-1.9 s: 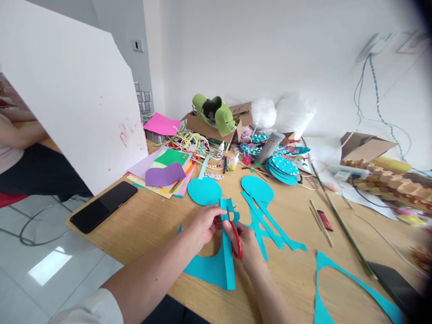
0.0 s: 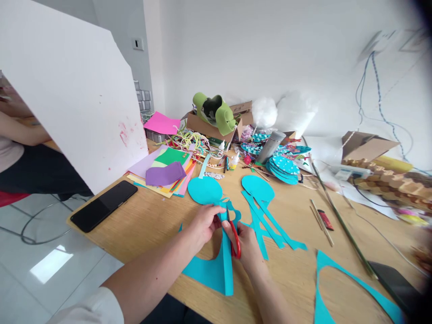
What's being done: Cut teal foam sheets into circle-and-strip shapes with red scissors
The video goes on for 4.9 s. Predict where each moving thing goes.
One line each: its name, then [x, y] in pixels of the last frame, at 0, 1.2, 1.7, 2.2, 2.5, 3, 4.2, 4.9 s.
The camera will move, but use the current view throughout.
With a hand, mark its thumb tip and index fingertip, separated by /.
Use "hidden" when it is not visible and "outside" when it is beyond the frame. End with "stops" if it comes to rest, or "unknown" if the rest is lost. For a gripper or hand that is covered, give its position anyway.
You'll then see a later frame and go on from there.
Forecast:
red-handled scissors: [234, 234] [235, 232] [240, 230] [233, 229] [232, 231] [228, 234] [230, 239] [252, 282]
teal foam sheet with curved cutout: [221, 265] [221, 268] [220, 249] [213, 235] [212, 234] [213, 240] [203, 242] [203, 256]
short teal foam strip: hidden hidden [232, 198] [250, 210] [247, 200] [240, 204] [233, 218] [238, 249]
left hand: [227, 210]/[221, 209] [229, 214]/[225, 209] [221, 198]/[214, 197] [208, 186]/[205, 189] [209, 187]/[206, 190] [217, 194]/[218, 194] [212, 193]/[214, 193] [228, 207]/[223, 205]
right hand: [221, 222]/[235, 237] [222, 222]/[233, 237] [229, 217]/[229, 231] [228, 220]/[240, 222] [225, 224]/[240, 221] [220, 234]/[230, 221] [222, 239]/[232, 219] [245, 289]/[255, 272]

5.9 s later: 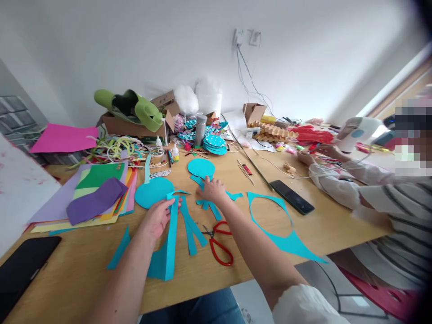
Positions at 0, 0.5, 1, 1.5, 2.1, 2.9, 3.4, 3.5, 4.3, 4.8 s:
red-handled scissors: [217, 239] [217, 239] [217, 239] [217, 239] [217, 239] [217, 239] [220, 237] [219, 235] [184, 210] [195, 202]
teal foam sheet with curved cutout: [166, 255] [166, 256] [164, 255] [163, 248] [165, 238] [176, 224] [176, 222] [177, 221] [169, 217] [169, 209]
long branching teal foam offcuts: [215, 199] [211, 189] [215, 198] [225, 186] [222, 188] stops
left hand: [176, 200]/[178, 199] [176, 199]/[178, 198] [176, 199]/[177, 199] [164, 193]/[168, 194] [159, 189]/[159, 189] [172, 194]/[173, 197] [169, 191]/[169, 196] [168, 191]/[168, 196] [159, 188]/[161, 194] [168, 194]/[163, 195]
right hand: [198, 190]/[208, 177] [206, 189]/[207, 182] [219, 206]/[210, 192] [205, 193]/[205, 187] [197, 199]/[198, 198] [194, 222]/[196, 222] [230, 239]/[221, 238] [232, 238]/[221, 236] [170, 216]/[185, 206] [183, 200]/[188, 206]

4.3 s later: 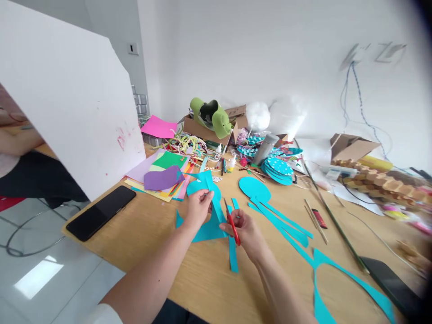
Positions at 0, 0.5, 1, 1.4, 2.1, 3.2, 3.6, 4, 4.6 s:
red-handled scissors: [233, 225] [247, 223] [243, 236] stops
teal foam sheet with curved cutout: [215, 223] [216, 215] [212, 208] [215, 212] [214, 211] [214, 212] stops
left hand: [216, 191]/[213, 197] [221, 200]/[214, 199] [215, 194]/[211, 191] [218, 197]/[213, 192] [219, 198]/[213, 192] [219, 198]/[214, 193] [218, 198]/[213, 192] [220, 200]/[215, 192] [221, 202]/[216, 194]
right hand: [219, 223]/[233, 221] [235, 213]/[235, 222] [227, 228]/[235, 246] [226, 229]/[233, 248] [225, 227]/[233, 247] [227, 227]/[233, 248] [225, 227]/[236, 248] [224, 227]/[234, 247] [224, 226]/[232, 246]

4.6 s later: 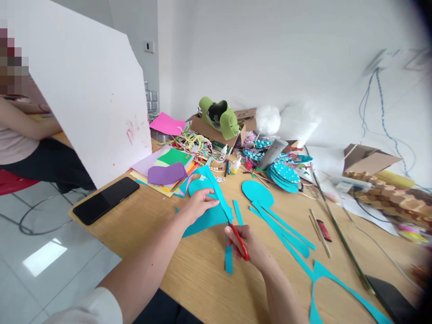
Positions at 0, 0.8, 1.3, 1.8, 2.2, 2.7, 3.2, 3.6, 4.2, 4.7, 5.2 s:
teal foam sheet with curved cutout: [215, 214] [216, 216] [217, 217] [216, 218] [216, 218] [215, 225] [214, 226] [214, 227] stops
left hand: [222, 201]/[218, 194] [223, 204]/[219, 197] [225, 205]/[220, 202] [226, 208]/[221, 205] [224, 199]/[219, 199] [221, 198]/[213, 201] [220, 200]/[214, 204] stops
right hand: [223, 225]/[229, 247] [221, 224]/[228, 246] [220, 223]/[227, 244] [220, 223]/[226, 245] [220, 225]/[227, 246] [216, 232]/[228, 249] [217, 232]/[229, 252] [219, 231]/[225, 251] [218, 229]/[225, 249] stops

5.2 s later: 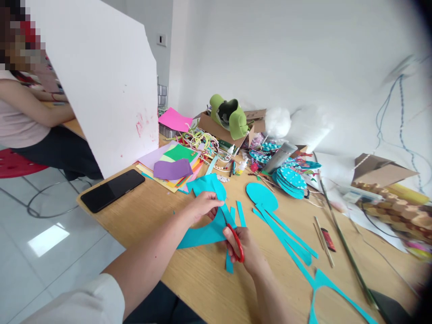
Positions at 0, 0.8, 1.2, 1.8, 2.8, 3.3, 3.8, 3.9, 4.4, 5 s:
red-handled scissors: [233, 237] [232, 236] [233, 235] [234, 234] [233, 235] [234, 236] [251, 244] [243, 238] [237, 239] [236, 237]
straight teal foam strip: [229, 263] [229, 263] [229, 263] [229, 263] [229, 263] [229, 263] [241, 260] [246, 270] stops
left hand: [228, 201]/[220, 204] [227, 198]/[219, 204] [227, 199]/[220, 203] [225, 212]/[224, 206] [225, 198]/[221, 203] [225, 199]/[220, 206] [215, 191]/[214, 196] [216, 192]/[215, 197] [225, 199]/[219, 206] [229, 201]/[222, 208]
right hand: [223, 226]/[228, 249] [219, 227]/[228, 251] [221, 225]/[230, 253] [221, 223]/[229, 247] [222, 225]/[230, 251] [220, 227]/[227, 246] [245, 242]/[240, 254] [239, 236]/[236, 248] [226, 232]/[231, 251] [225, 225]/[227, 244]

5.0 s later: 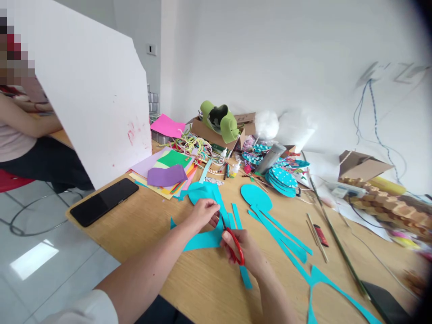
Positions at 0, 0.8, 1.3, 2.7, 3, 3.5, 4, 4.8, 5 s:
teal foam sheet with curved cutout: [215, 237] [214, 237] [214, 237] [211, 240] [211, 240] [210, 240] [210, 239] [208, 244] [207, 244]

